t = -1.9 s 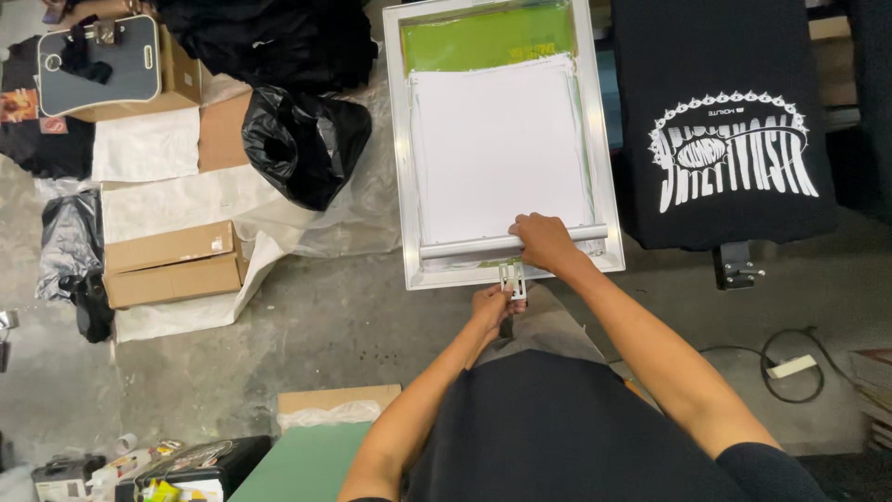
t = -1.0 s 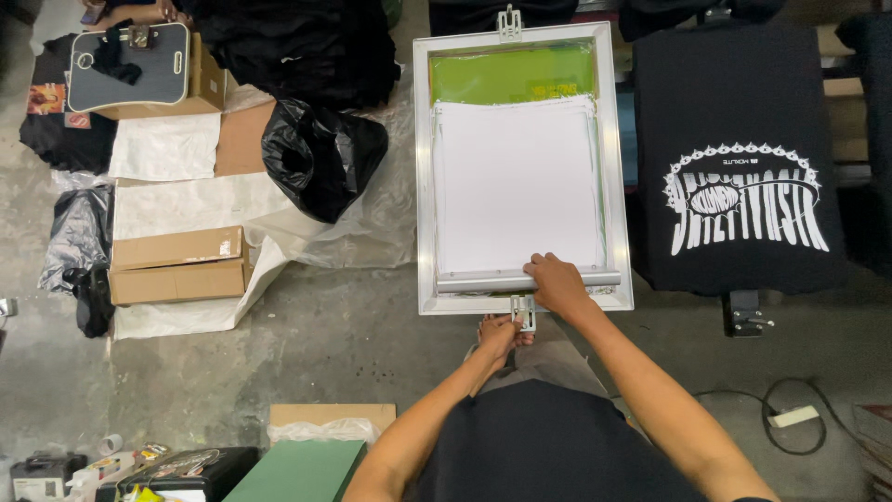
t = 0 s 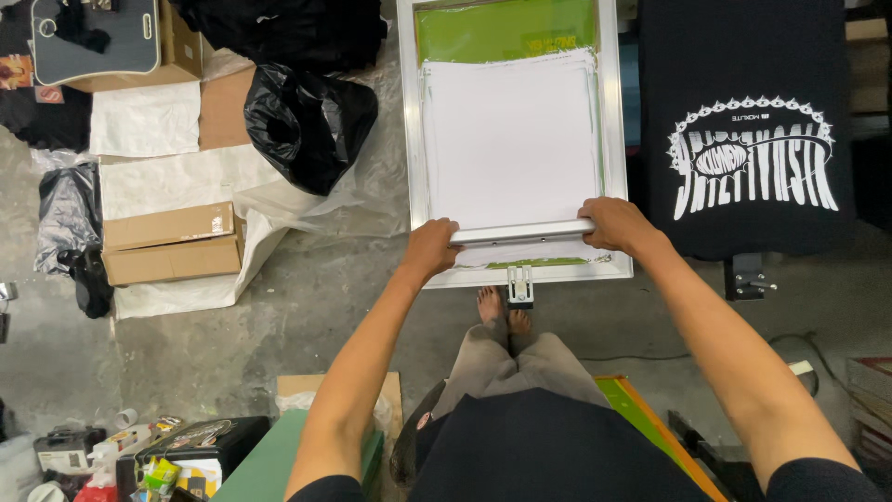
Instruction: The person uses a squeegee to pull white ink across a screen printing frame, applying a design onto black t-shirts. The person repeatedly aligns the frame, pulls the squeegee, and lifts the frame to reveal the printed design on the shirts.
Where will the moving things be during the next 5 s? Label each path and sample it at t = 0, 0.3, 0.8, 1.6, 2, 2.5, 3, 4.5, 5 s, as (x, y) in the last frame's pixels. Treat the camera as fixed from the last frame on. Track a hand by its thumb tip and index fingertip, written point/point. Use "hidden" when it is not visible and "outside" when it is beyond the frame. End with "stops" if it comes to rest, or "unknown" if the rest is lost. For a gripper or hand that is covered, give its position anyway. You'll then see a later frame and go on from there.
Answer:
metal squeegee: (521, 233) (523, 234) (523, 231) (525, 263) (527, 266) (517, 147) (521, 180) (526, 262) (518, 151)
left hand: (458, 249)/(457, 239) (460, 251)/(460, 237) (458, 250)/(459, 236) (456, 278)/(461, 265) (470, 288)/(474, 263) (461, 169)/(465, 138) (459, 202)/(464, 179) (470, 289)/(476, 251) (459, 177)/(469, 144)
right hand: (587, 237)/(582, 223) (585, 239)/(580, 228) (586, 237)/(582, 229) (598, 278)/(583, 263) (588, 293)/(578, 255) (578, 167)/(570, 132) (585, 191)/(572, 173) (587, 287)/(572, 246) (577, 163)/(564, 134)

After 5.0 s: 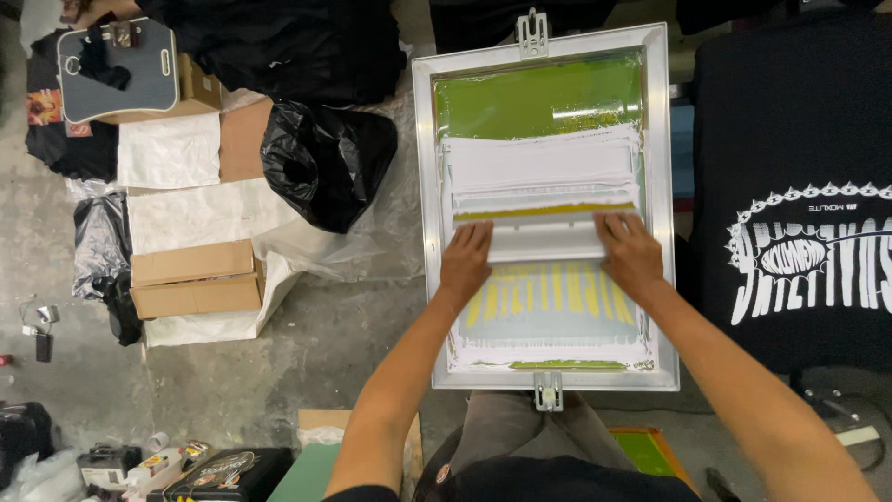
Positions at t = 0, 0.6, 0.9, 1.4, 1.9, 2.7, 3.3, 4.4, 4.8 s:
metal squeegee: (545, 234) (550, 344) (549, 246) (554, 360) (550, 217) (552, 230) (553, 332) (551, 257) (554, 312)
left hand: (478, 258)/(489, 226) (490, 363)/(497, 332) (479, 267)/(491, 241) (487, 374)/(500, 347) (478, 236)/(490, 214) (482, 247)/(494, 225) (491, 341)/(501, 316) (482, 271)/(497, 246) (481, 331)/(491, 309)
right hand: (614, 249)/(600, 219) (616, 376)/(604, 330) (617, 263)/(605, 231) (623, 389)/(607, 348) (623, 241)/(608, 215) (623, 251)/(607, 219) (616, 362)/(605, 317) (619, 277)/(608, 243) (633, 337)/(610, 309)

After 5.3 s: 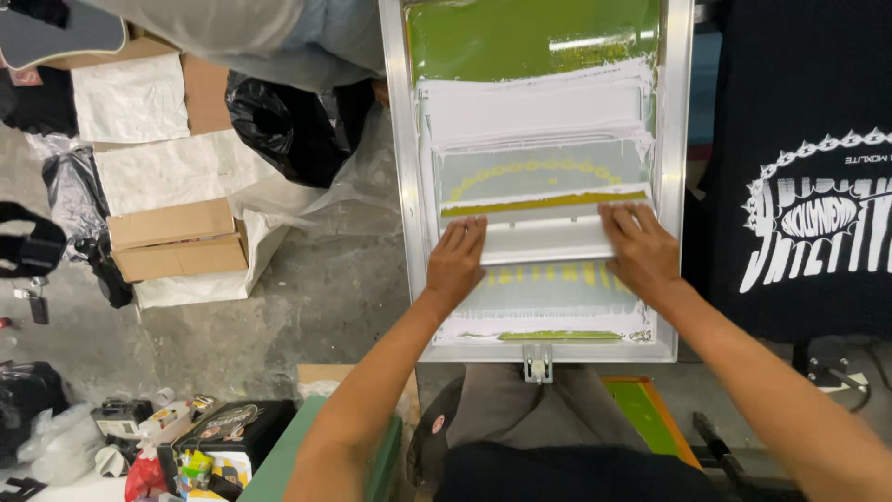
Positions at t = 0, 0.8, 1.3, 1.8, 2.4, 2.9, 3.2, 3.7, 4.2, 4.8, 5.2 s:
aluminum screen printing frame: (538, 156) (538, 156) (538, 156) (540, 165) (543, 170) (740, 266) (805, 329) (693, 280) (540, 177) (539, 141) (524, 129)
metal squeegee: (544, 233) (549, 332) (553, 352) (542, 305) stops
left hand: (476, 258)/(484, 221) (473, 367)/(491, 347) (478, 387)/(485, 361) (405, 301)/(416, 315) (403, 298)/(410, 326) (521, 396)/(531, 389) (583, 429)/(585, 425) (483, 380)/(488, 401) (399, 292)/(406, 316) (396, 264)/(408, 277) (379, 334)/(384, 342)
right hand: (617, 253)/(606, 213) (637, 363)/(615, 329) (637, 391)/(624, 362) (693, 287)/(675, 287) (696, 278)/(701, 321) outside/(889, 469) outside (845, 424)/(840, 475) (696, 277)/(695, 317) (687, 235)/(675, 261) (741, 338)/(744, 320)

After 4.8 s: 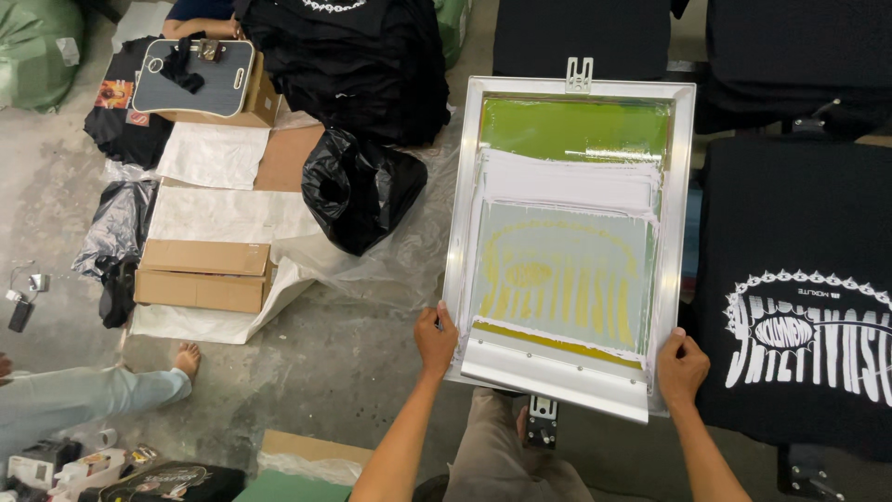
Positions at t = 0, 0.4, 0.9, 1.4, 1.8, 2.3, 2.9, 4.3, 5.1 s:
aluminum screen printing frame: (569, 237) (536, 234) stops
left hand: (441, 306)/(446, 321) (401, 374)/(403, 384) (543, 482)/(537, 490) outside outside outside outside outside outside
right hand: (680, 332)/(670, 354) (728, 423)/(729, 407) outside outside outside outside outside outside outside

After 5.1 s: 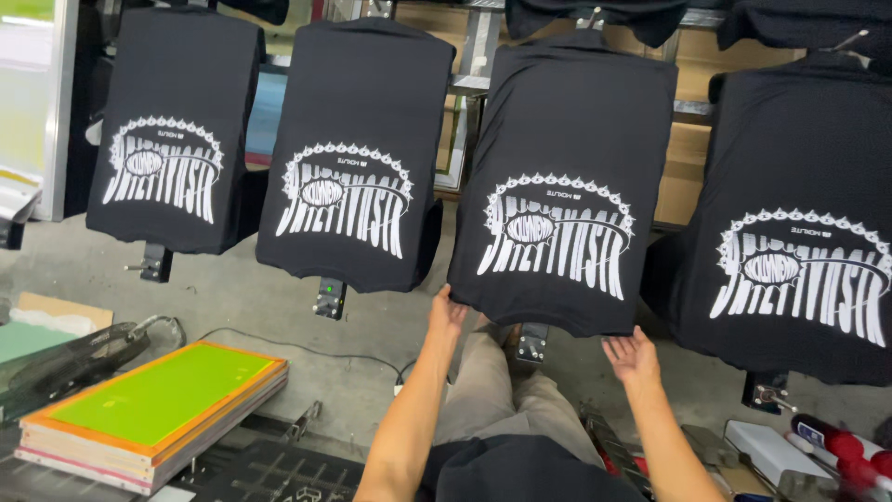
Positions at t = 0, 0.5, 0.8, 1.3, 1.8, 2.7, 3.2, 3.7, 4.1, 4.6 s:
black printed t-shirt: (355, 153) (355, 153) (355, 153) (343, 149) (341, 148) (313, 142) (348, 148) (355, 155) stops
left hand: (450, 281)/(454, 287) (428, 298)/(435, 302) (303, 277)/(318, 289) (299, 265)/(317, 280) (299, 261)/(302, 271) (282, 266)/(290, 265) (313, 278)/(322, 280) (272, 247)/(281, 257) (256, 269)/(261, 274) (115, 256)/(126, 258)
right hand: (636, 325)/(625, 326) (629, 357)/(626, 352) (478, 313)/(472, 314) (368, 280)/(369, 291) (371, 279)/(378, 282) (349, 280)/(351, 278) (374, 290)/(381, 295) (441, 287)/(446, 293) (433, 318)/(430, 315) (219, 276)/(221, 277)

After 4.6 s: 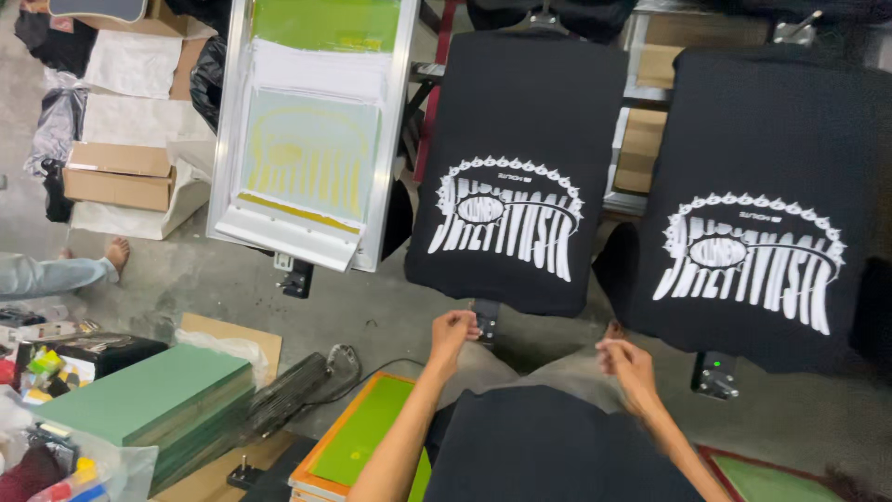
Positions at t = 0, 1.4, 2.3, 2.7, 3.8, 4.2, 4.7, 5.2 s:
black printed t-shirt: (519, 170) (512, 167) (500, 166) (499, 166) (512, 168) (510, 171) (516, 175) (516, 175)
left hand: (472, 317)/(477, 318) (457, 282)/(463, 285) (447, 294)/(447, 293) (446, 298)/(446, 296) (421, 281)/(432, 283) (400, 262)/(406, 268) (432, 317)/(442, 320) (222, 252)/(240, 263)
right hand: (610, 345)/(600, 345) (533, 296)/(530, 299) (533, 302)/(526, 301) (530, 304)/(524, 303) (573, 318)/(567, 316) (589, 305)/(590, 308) (527, 341)/(521, 334) (431, 304)/(426, 310)

